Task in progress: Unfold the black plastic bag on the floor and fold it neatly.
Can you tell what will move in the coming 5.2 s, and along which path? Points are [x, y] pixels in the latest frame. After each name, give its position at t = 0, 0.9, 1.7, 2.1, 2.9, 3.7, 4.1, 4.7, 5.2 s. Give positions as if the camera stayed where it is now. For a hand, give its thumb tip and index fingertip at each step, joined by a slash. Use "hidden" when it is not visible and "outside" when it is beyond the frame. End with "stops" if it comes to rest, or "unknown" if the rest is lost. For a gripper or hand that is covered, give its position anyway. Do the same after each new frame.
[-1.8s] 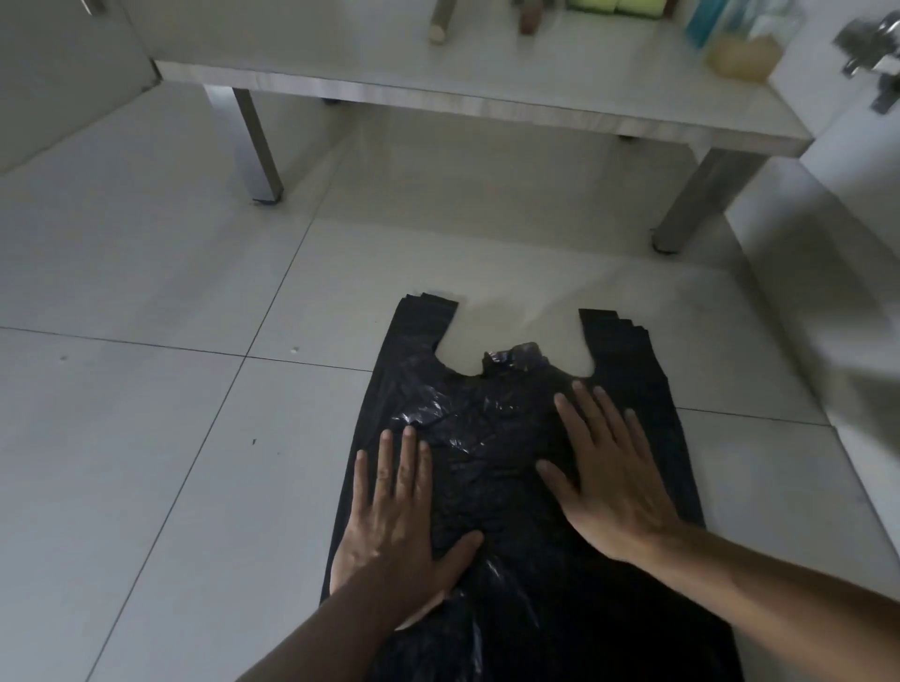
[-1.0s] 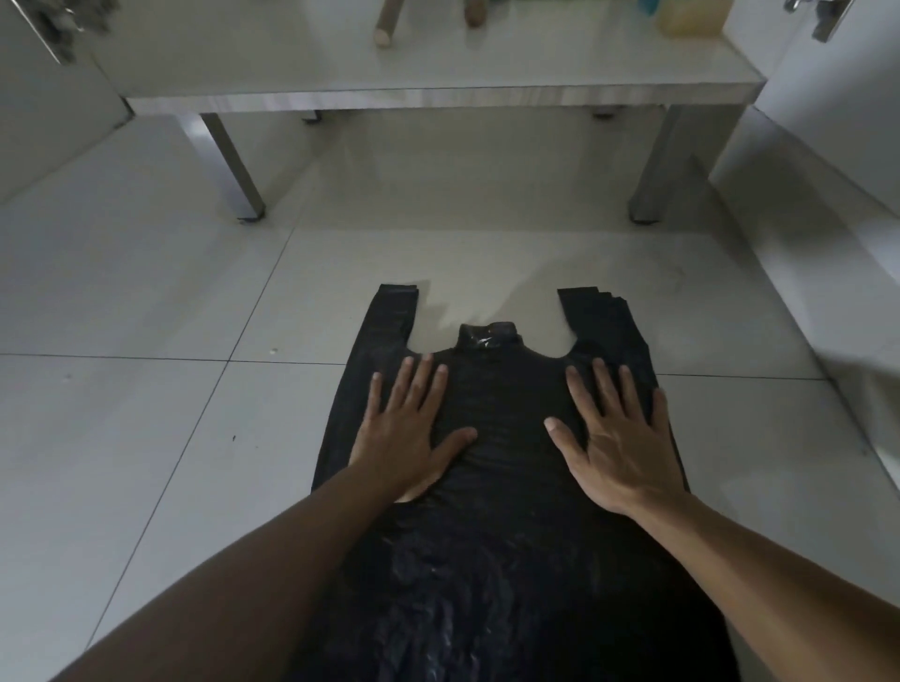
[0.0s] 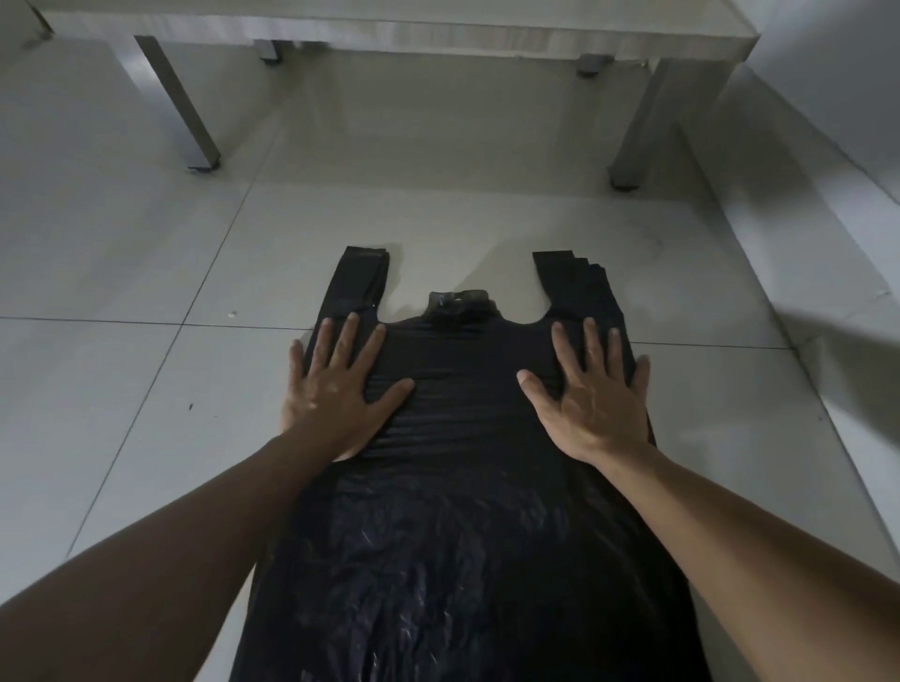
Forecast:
black plastic bag: [467, 513] [467, 535] [469, 566] [471, 571] [466, 583] [466, 480] [468, 489] [468, 514] [475, 598]
left hand: [408, 380]/[380, 320] [430, 500]/[398, 416] outside/[373, 640] outside [387, 420]/[365, 354] [357, 315]/[382, 238] [357, 314]/[357, 275] [328, 307]/[333, 297] [305, 493]/[318, 470]
right hand: [526, 371]/[560, 322] [528, 469]/[551, 400] outside/[538, 638] outside [581, 433]/[602, 367] [575, 329]/[559, 241] [567, 324]/[567, 284] [613, 316]/[610, 303] [640, 484]/[630, 463]

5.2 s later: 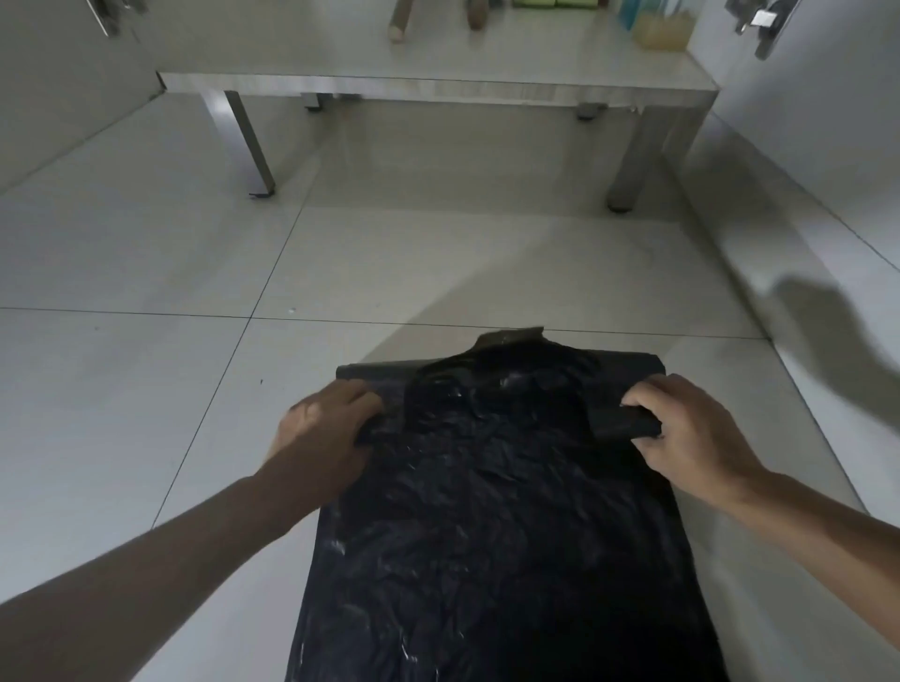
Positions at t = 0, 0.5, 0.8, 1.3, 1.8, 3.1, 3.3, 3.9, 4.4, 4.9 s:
black plastic bag: [503, 534] [503, 579] [507, 580] [501, 555] [500, 555] [501, 559] [499, 554] [508, 519] [512, 561] [512, 568]
left hand: [366, 440]/[376, 421] [393, 516]/[381, 489] [403, 405]/[396, 391] [457, 445]/[434, 377] [465, 441]/[449, 375] [430, 418]/[407, 363] [381, 387]/[381, 346] [348, 334]/[364, 321] [328, 504]/[343, 494] [369, 474]/[350, 468]
right hand: [639, 439]/[630, 419] [655, 532]/[617, 478] [647, 417]/[635, 394] [564, 435]/[578, 382] [541, 430]/[553, 376] [599, 430]/[606, 383] [623, 399]/[616, 361] [662, 360]/[655, 337] [716, 518]/[698, 504] [658, 483]/[666, 463]

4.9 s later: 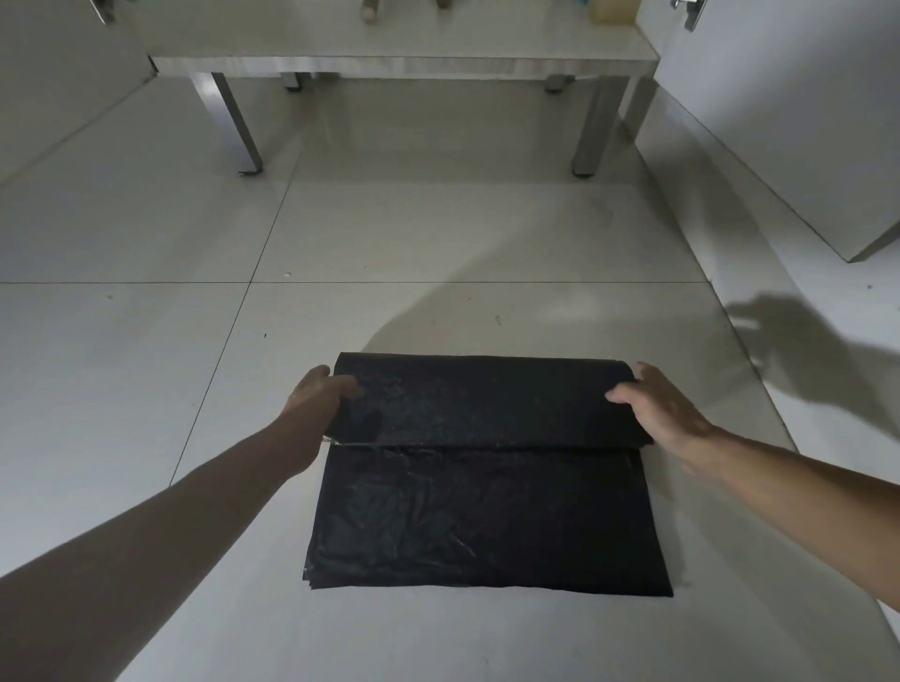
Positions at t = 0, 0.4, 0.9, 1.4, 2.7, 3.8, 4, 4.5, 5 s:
black plastic bag: [487, 467] [489, 472] [490, 471] [489, 472] [489, 473] [491, 475] [491, 482] [492, 486] [492, 489]
left hand: [365, 393]/[348, 389] [386, 406]/[355, 345] [449, 449]/[447, 444] [447, 423]/[451, 399] [446, 407]/[437, 359] [337, 438]/[357, 424] [320, 506]/[346, 478] [448, 452]/[451, 411] [438, 482]/[420, 424]
right hand: [602, 391]/[613, 380] [592, 429]/[610, 367] [573, 448]/[564, 441] [558, 424]/[549, 406] [509, 405]/[519, 363] [644, 454]/[632, 429] [630, 536]/[611, 498] [533, 476]/[529, 427] [510, 490]/[535, 437]

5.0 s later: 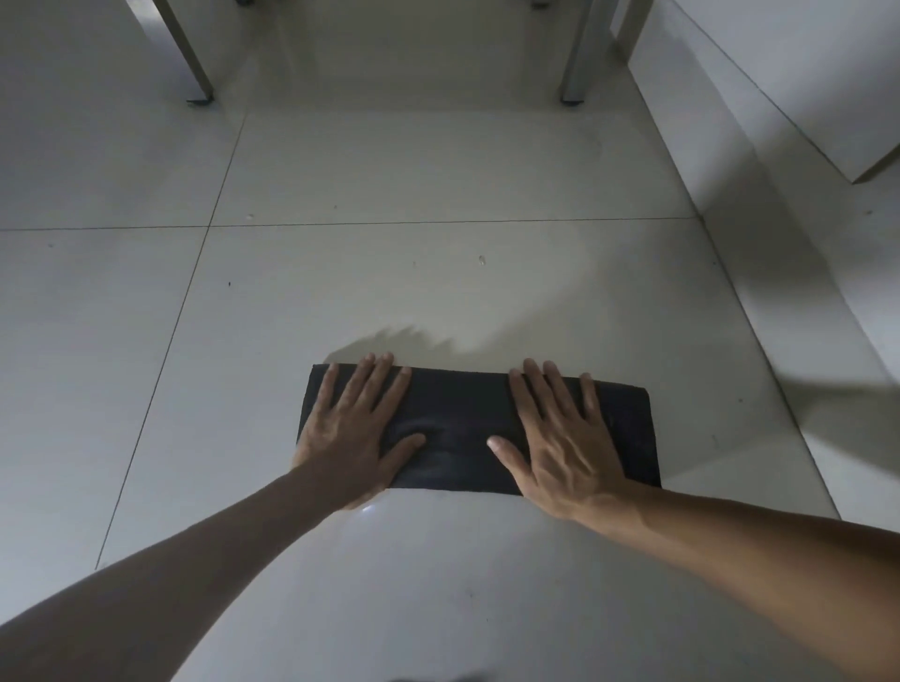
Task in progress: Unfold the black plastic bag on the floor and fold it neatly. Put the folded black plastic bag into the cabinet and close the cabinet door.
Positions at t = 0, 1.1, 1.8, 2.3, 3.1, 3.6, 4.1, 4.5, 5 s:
black plastic bag: [475, 433] [475, 431] [471, 392] [425, 108] outside outside outside outside outside
left hand: [419, 428]/[400, 372] [358, 397]/[336, 351] [318, 363]/[317, 346] [245, 88]/[231, 58] outside outside outside outside outside
right hand: [494, 433]/[519, 380] [577, 432]/[596, 377] [620, 376]/[619, 361] [585, 86]/[601, 56] outside outside outside outside outside

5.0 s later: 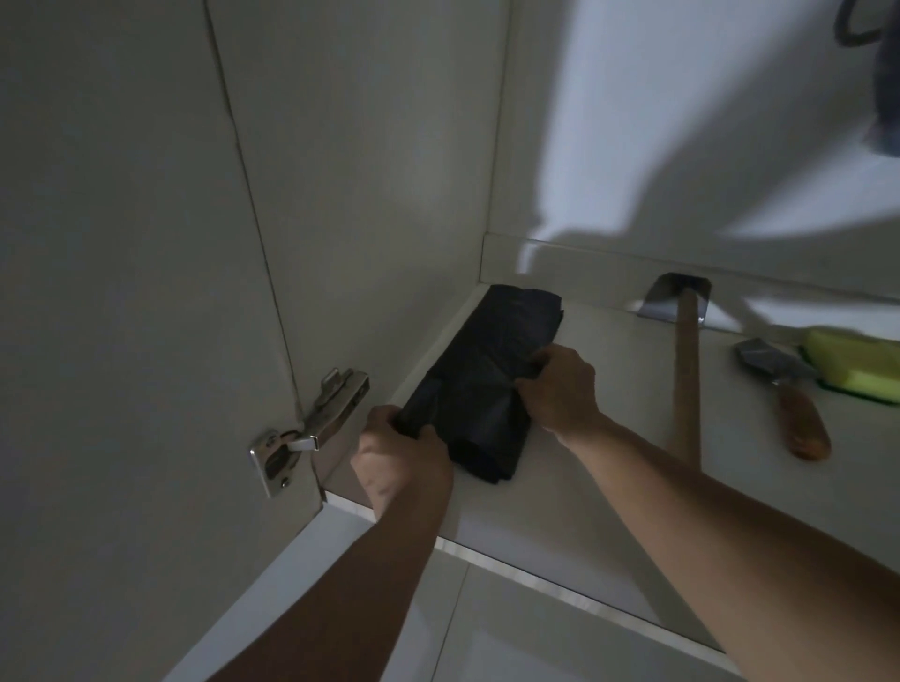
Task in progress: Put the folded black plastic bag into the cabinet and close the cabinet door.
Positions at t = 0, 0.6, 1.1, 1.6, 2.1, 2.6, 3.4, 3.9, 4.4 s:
black plastic bag: [488, 377] [468, 358] [472, 359] [477, 370] stops
left hand: [421, 428]/[410, 411] [483, 408]/[437, 375] [494, 428]/[443, 382] outside/[726, 567] unknown
right hand: [524, 381]/[531, 370] [466, 388]/[466, 351] [524, 350]/[529, 328] outside unknown

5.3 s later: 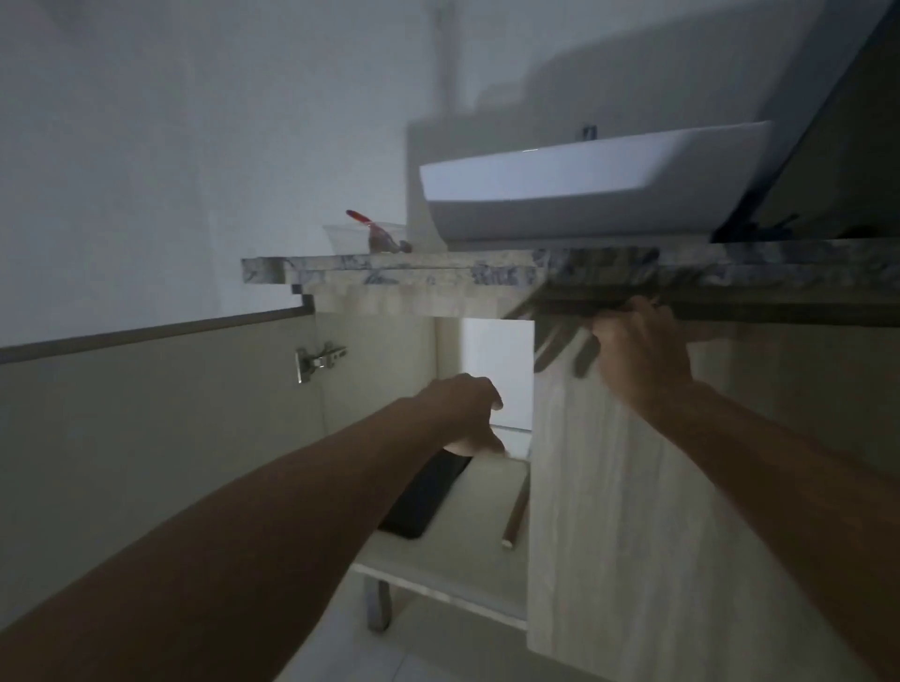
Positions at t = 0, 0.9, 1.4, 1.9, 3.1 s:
wood-grain cabinet door: [710, 513] [687, 510] [673, 509] stops
wood-grain cabinet door: [148, 457] [105, 518] [149, 563] [340, 526] [396, 454]
left hand: [507, 444]/[502, 394] outside [70, 432]/[118, 417] [309, 419]/[351, 359] [455, 430]/[467, 352]
right hand: [610, 359]/[603, 351] [111, 379]/[75, 327] [214, 354]/[164, 350] [365, 395]/[368, 360] [532, 391]/[520, 317]

